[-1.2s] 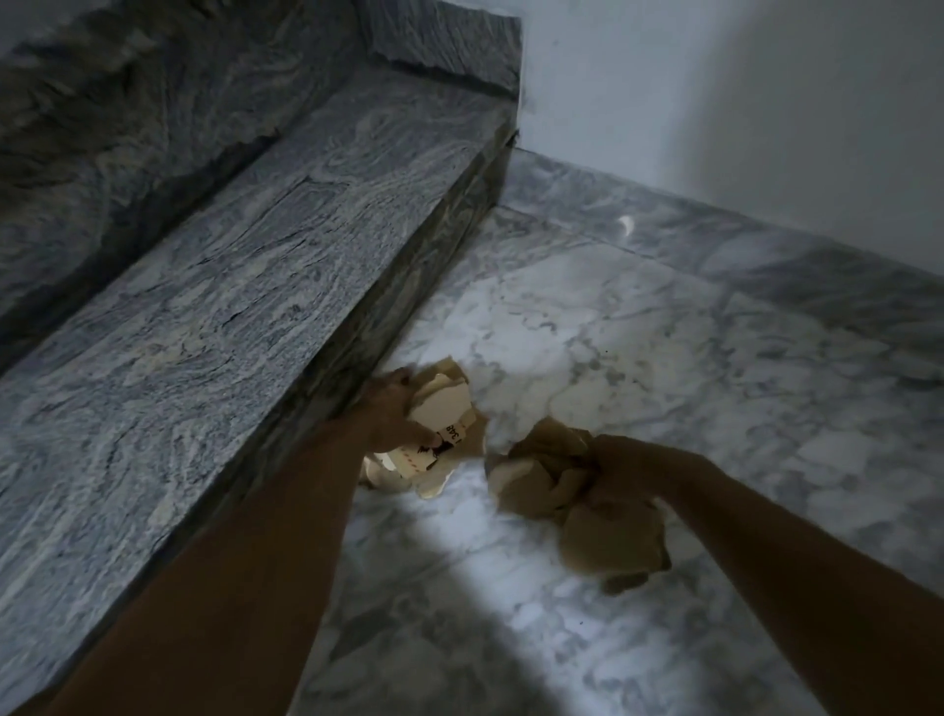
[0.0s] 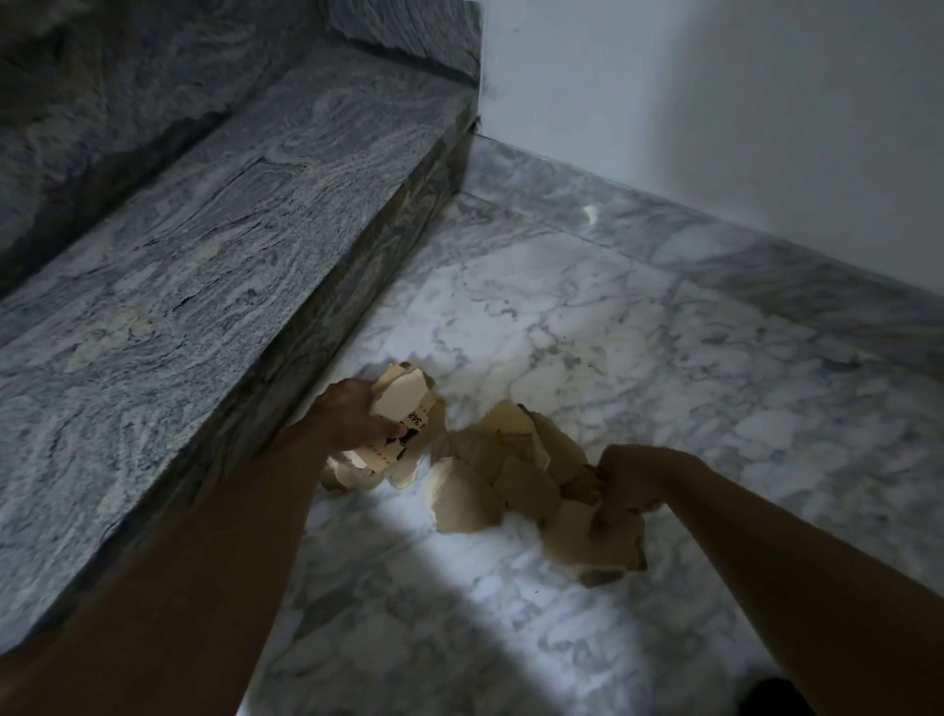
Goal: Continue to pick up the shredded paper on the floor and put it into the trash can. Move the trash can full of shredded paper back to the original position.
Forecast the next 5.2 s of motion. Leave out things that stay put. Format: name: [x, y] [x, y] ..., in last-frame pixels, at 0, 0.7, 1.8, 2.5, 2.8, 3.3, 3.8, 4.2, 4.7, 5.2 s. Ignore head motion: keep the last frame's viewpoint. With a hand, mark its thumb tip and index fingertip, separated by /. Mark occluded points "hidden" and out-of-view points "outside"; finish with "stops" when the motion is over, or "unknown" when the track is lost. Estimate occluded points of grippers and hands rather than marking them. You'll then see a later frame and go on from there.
bunch of torn brown paper scraps: [391, 428] [392, 428] [434, 402] outside hidden hidden hidden hidden hidden hidden
bunch of torn brown paper scraps: [534, 487] [487, 485] [564, 402] outside hidden hidden hidden hidden hidden hidden
left hand: [407, 434]/[386, 403] [404, 434]/[387, 404] [461, 389]/[440, 388] outside unknown
right hand: [596, 539]/[619, 512] [489, 509]/[520, 420] [560, 409]/[569, 386] outside unknown

